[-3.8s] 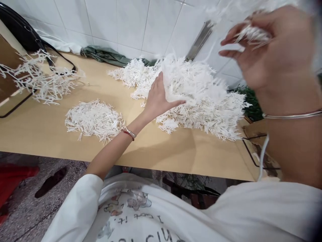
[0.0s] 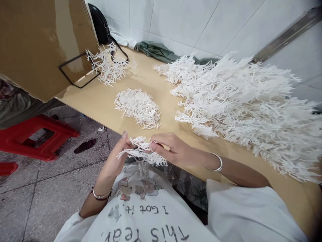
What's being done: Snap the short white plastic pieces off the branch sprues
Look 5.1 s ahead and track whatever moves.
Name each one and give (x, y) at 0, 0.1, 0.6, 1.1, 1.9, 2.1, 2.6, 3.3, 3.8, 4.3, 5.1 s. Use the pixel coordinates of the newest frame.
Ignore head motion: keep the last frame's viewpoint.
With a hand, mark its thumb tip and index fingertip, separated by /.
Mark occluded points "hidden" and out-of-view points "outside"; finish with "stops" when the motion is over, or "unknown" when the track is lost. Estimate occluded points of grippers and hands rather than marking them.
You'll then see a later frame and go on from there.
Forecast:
white plastic branch sprue: (142, 152) (141, 150) (137, 153) (141, 157) (139, 149) (140, 148) (141, 142) (144, 142) (146, 145) (143, 143) (141, 139)
right hand: (149, 145)/(153, 155) (151, 142)/(153, 155) (141, 145)/(145, 157) (145, 137)/(154, 149) (151, 115)/(156, 124) (154, 107)/(154, 109) (148, 117)/(148, 122) (147, 121)/(157, 131) (152, 108)/(158, 114) (147, 130)/(151, 136) (153, 112)/(160, 114)

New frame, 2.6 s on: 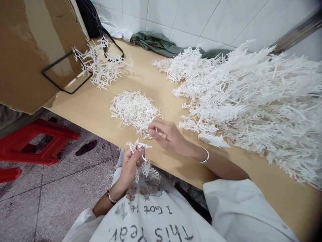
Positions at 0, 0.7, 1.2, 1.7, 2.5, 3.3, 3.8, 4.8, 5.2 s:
white plastic branch sprue: (142, 160) (145, 164) (147, 167) (143, 165) (141, 160) (141, 177) (144, 164) (141, 166) (145, 180)
short white plastic piece: hidden hidden hidden hidden hidden (168, 117) (154, 113) hidden hidden
left hand: (143, 147)/(138, 161) (143, 148)/(134, 158) (145, 151)/(140, 165) (148, 152)/(142, 168) (136, 148)/(141, 158) (148, 159)/(145, 174) (145, 151)/(152, 155) (146, 151)/(146, 164) (146, 166)/(137, 179)
right hand: (148, 132)/(149, 134) (148, 140)/(160, 147) (153, 118)/(160, 123) (147, 151)/(153, 154) (154, 120)/(162, 122) (164, 114)/(173, 125) (159, 120)/(155, 117) (146, 151)/(151, 153) (152, 158)/(164, 166)

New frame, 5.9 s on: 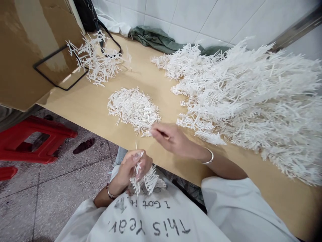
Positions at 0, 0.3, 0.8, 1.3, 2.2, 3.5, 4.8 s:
white plastic branch sprue: (143, 175) (145, 163) (146, 158) (144, 161) (134, 181) (143, 161) (137, 158)
left hand: (137, 152)/(138, 171) (134, 144)/(148, 157) (137, 148)/(149, 150) (145, 155)/(149, 154) (125, 160)/(121, 175) (140, 166)/(139, 146) (143, 156)/(140, 167)
right hand: (152, 132)/(160, 139) (158, 112)/(157, 112) (144, 156)/(147, 144) (146, 148)/(147, 149) (156, 159)/(166, 165) (146, 157)/(153, 162) (145, 162)/(152, 156)

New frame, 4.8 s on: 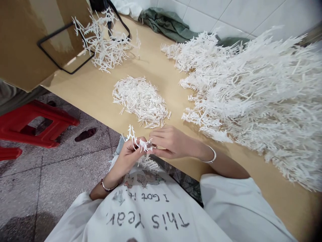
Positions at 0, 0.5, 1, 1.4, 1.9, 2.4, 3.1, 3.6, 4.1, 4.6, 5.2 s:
white plastic branch sprue: (140, 147) (140, 147) (140, 147) (140, 149) (143, 150) (129, 155) (137, 143) (141, 150) (143, 155) (140, 169) (133, 155)
short white plastic piece: hidden hidden hidden hidden (157, 144) (165, 124) hidden hidden hidden hidden hidden
short white plastic piece: hidden hidden hidden hidden hidden hidden hidden hidden hidden (150, 161) (160, 104)
left hand: (147, 145)/(142, 156) (145, 140)/(140, 155) (148, 142)/(142, 159) (147, 142)/(139, 161) (148, 142)/(137, 159) (122, 142)/(121, 163) (150, 146)/(142, 160) (153, 158)/(146, 170) (147, 148)/(134, 160) (148, 164)/(131, 172) (135, 150)/(126, 165)
right hand: (148, 151)/(155, 147) (149, 146)/(158, 152) (148, 148)/(153, 151) (151, 142)/(167, 144) (154, 140)/(166, 148) (169, 114)/(176, 128) (143, 162)/(151, 144) (142, 151)/(152, 156) (144, 139)/(159, 150) (145, 156)/(165, 160) (159, 110)/(166, 118)

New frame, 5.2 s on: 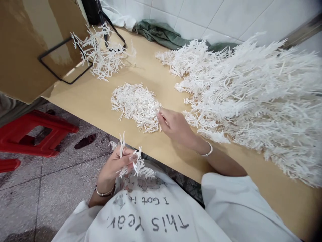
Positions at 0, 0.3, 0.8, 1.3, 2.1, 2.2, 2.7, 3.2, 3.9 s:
white plastic branch sprue: (133, 161) (136, 153) (142, 160) (130, 169) (136, 148) (137, 149) (132, 153) (135, 163) (131, 158)
left hand: (135, 156)/(127, 172) (136, 144)/(129, 160) (145, 149)/(135, 163) (124, 156)/(123, 168) (133, 144)/(136, 149) (135, 143)/(135, 142) (140, 145)/(138, 156) (144, 155)/(137, 162) (131, 137)/(129, 151)
right hand: (157, 115)/(164, 123) (154, 118)/(157, 113) (145, 146)/(158, 152) (166, 127)/(174, 141) (142, 146)/(146, 150) (142, 144)/(147, 150) (142, 149)/(152, 153) (144, 150)/(155, 159) (156, 114)/(157, 115)

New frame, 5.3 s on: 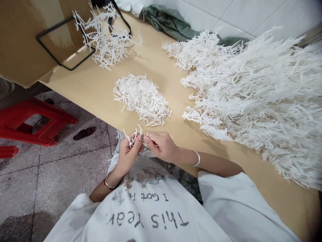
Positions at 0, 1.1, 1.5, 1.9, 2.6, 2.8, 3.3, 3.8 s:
white plastic branch sprue: (134, 141) (137, 143) (138, 149) (138, 144) (145, 148) (137, 147) (135, 146) (141, 144)
short white plastic piece: hidden hidden (155, 141) (160, 103) hidden hidden hidden hidden
left hand: (142, 137)/(140, 148) (146, 140)/(140, 153) (133, 136)/(127, 152) (139, 129)/(134, 145) (135, 130)/(131, 145) (115, 125)/(115, 142) (129, 124)/(125, 139) (135, 120)/(135, 128)
right hand: (145, 139)/(151, 148) (151, 141)/(161, 149) (155, 138)/(168, 149) (160, 107)/(160, 109) (156, 136)/(160, 146) (148, 128)/(154, 133) (141, 124)/(145, 109) (149, 123)/(144, 122)

